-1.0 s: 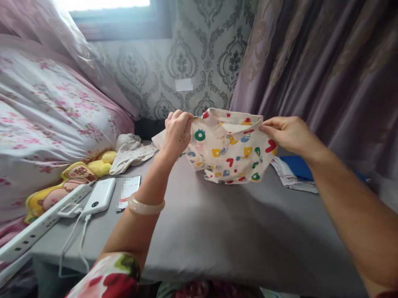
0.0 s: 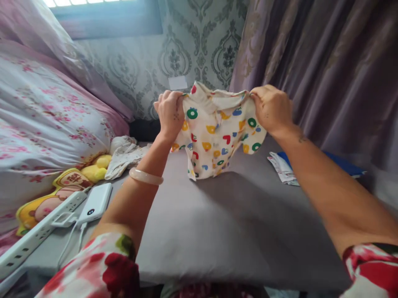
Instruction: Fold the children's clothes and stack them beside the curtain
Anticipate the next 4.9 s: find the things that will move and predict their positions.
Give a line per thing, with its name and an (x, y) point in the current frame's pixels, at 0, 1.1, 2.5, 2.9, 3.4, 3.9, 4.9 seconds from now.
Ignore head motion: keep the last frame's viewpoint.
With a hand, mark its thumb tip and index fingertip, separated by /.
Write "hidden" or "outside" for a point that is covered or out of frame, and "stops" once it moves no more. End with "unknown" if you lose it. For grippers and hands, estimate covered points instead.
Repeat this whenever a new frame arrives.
white child's shirt with colorful letters: (216, 134) (221, 140) (215, 206) (215, 201) (215, 198) (214, 200) (214, 196)
left hand: (182, 97)/(186, 98) (167, 91)/(176, 91) (189, 158)/(190, 159) (189, 159)/(191, 159) (190, 157)/(192, 156) (198, 156)/(194, 156) (182, 156)/(177, 158)
right hand: (254, 92)/(248, 95) (277, 86)/(270, 83) (229, 160)/(228, 161) (228, 159)/(225, 159) (227, 156)/(224, 157) (219, 155)/(225, 155) (236, 156)/(240, 161)

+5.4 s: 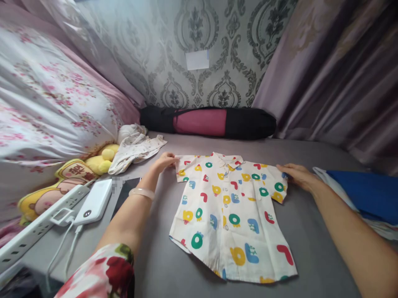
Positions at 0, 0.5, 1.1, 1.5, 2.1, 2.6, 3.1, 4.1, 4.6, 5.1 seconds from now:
left hand: (182, 159)/(176, 160) (179, 159)/(179, 160) (178, 167)/(173, 169) (181, 210)/(174, 217) (173, 218)/(165, 226) (146, 209)/(145, 204) (220, 229)/(218, 207) (207, 195)/(202, 179) (220, 204)/(208, 186) (212, 196)/(201, 182)

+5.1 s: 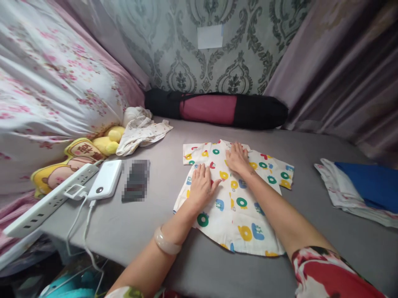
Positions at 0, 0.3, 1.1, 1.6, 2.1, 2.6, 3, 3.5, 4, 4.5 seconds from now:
white child's shirt with colorful letters: (234, 192) (235, 191) (233, 191) (229, 188) (227, 188) stops
left hand: (219, 181)/(208, 168) (214, 180)/(202, 167) (214, 179)/(202, 167) (245, 220)/(237, 191) (244, 240)/(238, 193) (254, 180)/(251, 182) (276, 174)/(277, 175) (297, 181)/(287, 173) (287, 175)/(286, 172) (278, 155)/(277, 156)
right hand: (226, 151)/(231, 145) (202, 152)/(204, 145) (219, 157)/(219, 149) (252, 196)/(249, 181) (254, 205)/(250, 189) (281, 196)/(278, 197) (280, 196)/(280, 203) (280, 198)/(282, 208) (276, 203)/(279, 212) (278, 209)/(276, 210)

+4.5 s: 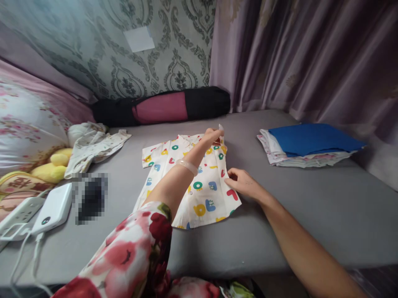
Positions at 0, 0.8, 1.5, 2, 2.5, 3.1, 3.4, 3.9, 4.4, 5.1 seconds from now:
left hand: (224, 135)/(223, 136) (199, 142)/(196, 142) (196, 148)/(193, 143) (194, 148)/(194, 143) (195, 150)/(196, 144) (197, 154)/(202, 151) (198, 153)/(202, 154) (188, 148)/(191, 147) (188, 153)/(189, 149) (195, 207)/(190, 180)
right hand: (226, 180)/(226, 181) (217, 181)/(217, 179) (213, 187)/(210, 173) (203, 155)/(206, 147) (206, 147)/(207, 142) (209, 146)/(209, 139) (214, 144)/(209, 139) (198, 145)/(206, 139) (200, 143)/(206, 139) (195, 155)/(201, 147)

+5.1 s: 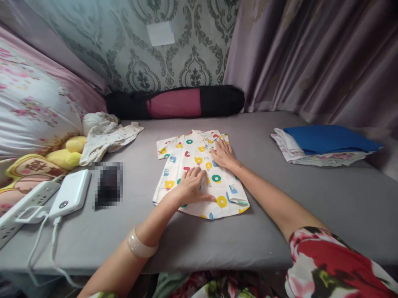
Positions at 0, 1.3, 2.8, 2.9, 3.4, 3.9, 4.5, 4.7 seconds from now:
left hand: (216, 199)/(208, 173) (191, 180)/(182, 169) (195, 182)/(178, 167) (195, 182)/(178, 167) (173, 170)/(169, 169) (164, 172)/(161, 177) (164, 174)/(163, 179) (168, 170)/(164, 177)
right hand: (212, 149)/(216, 142) (208, 145)/(214, 139) (175, 143)/(182, 136) (176, 143)/(183, 136) (174, 144)/(178, 142) (154, 154)/(159, 148) (174, 138)/(173, 139) (183, 138)/(182, 138)

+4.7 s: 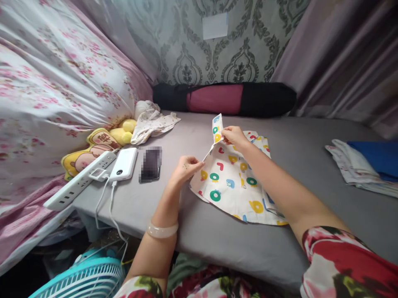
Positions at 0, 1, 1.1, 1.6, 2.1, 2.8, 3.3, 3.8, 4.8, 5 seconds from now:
white child's shirt with colorful letters: (236, 172) (244, 175) stops
left hand: (205, 163)/(200, 169) (221, 170)/(223, 168) (223, 171)/(225, 167) (232, 183)/(226, 168) (235, 183)/(228, 167) (233, 181)/(228, 169) (236, 190)/(230, 173) (234, 180)/(231, 170) (223, 169)/(223, 170) (222, 169)/(222, 169)
right hand: (221, 135)/(220, 135) (242, 152)/(243, 157) (242, 146)/(240, 150) (219, 142)/(221, 136) (218, 140)/(219, 134) (219, 138)/(220, 133) unknown

